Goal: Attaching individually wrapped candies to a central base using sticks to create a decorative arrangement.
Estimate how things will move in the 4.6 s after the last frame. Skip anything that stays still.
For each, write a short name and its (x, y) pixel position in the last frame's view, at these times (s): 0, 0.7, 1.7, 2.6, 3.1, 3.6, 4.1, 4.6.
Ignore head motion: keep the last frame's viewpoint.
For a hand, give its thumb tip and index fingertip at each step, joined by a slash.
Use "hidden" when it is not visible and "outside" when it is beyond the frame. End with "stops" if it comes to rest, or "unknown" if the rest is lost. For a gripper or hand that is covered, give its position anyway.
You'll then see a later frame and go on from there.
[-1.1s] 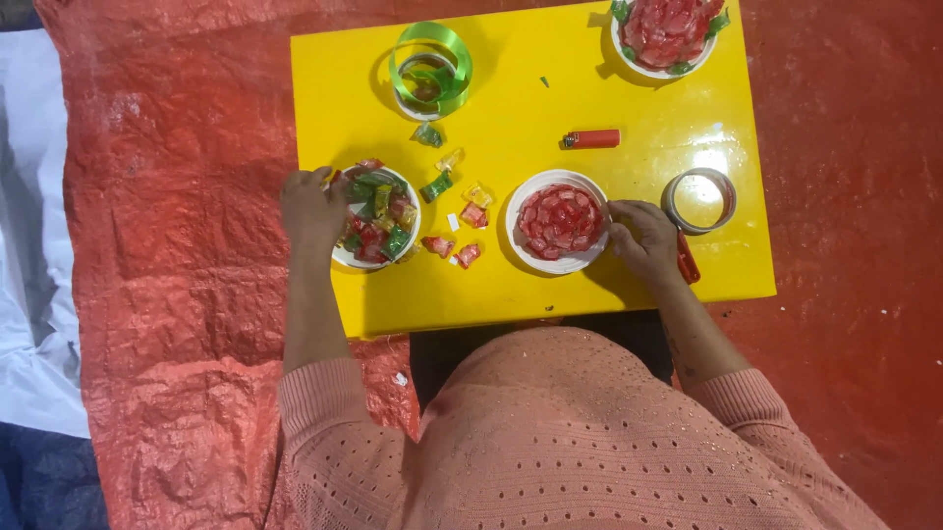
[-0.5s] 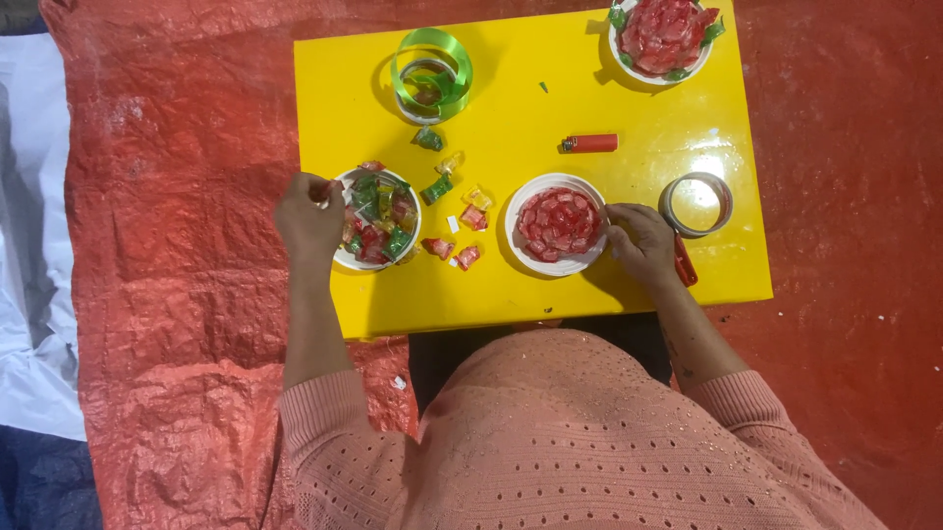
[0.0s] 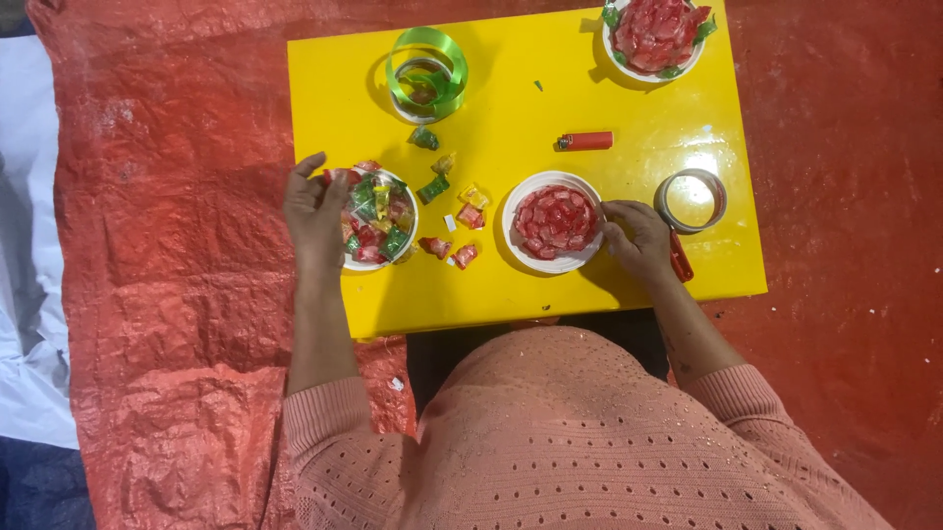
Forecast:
red wrapped candy: (336, 178) (491, 216) (516, 236) (572, 282) (589, 262) (563, 251) (567, 239) hidden
left hand: (342, 175)/(324, 157) (499, 223)/(493, 203) (517, 241)/(510, 226) (562, 287)/(568, 289) (542, 262)/(545, 235) (560, 262)/(570, 198) (554, 257)/(570, 196) (567, 258)/(568, 193)
right hand: (604, 224)/(600, 207) (600, 223)/(600, 205) (603, 224)/(601, 204) (577, 286)/(577, 263) (594, 262)/(598, 260) (568, 255)/(570, 255) (570, 247)/(572, 246) (583, 263)/(600, 237)

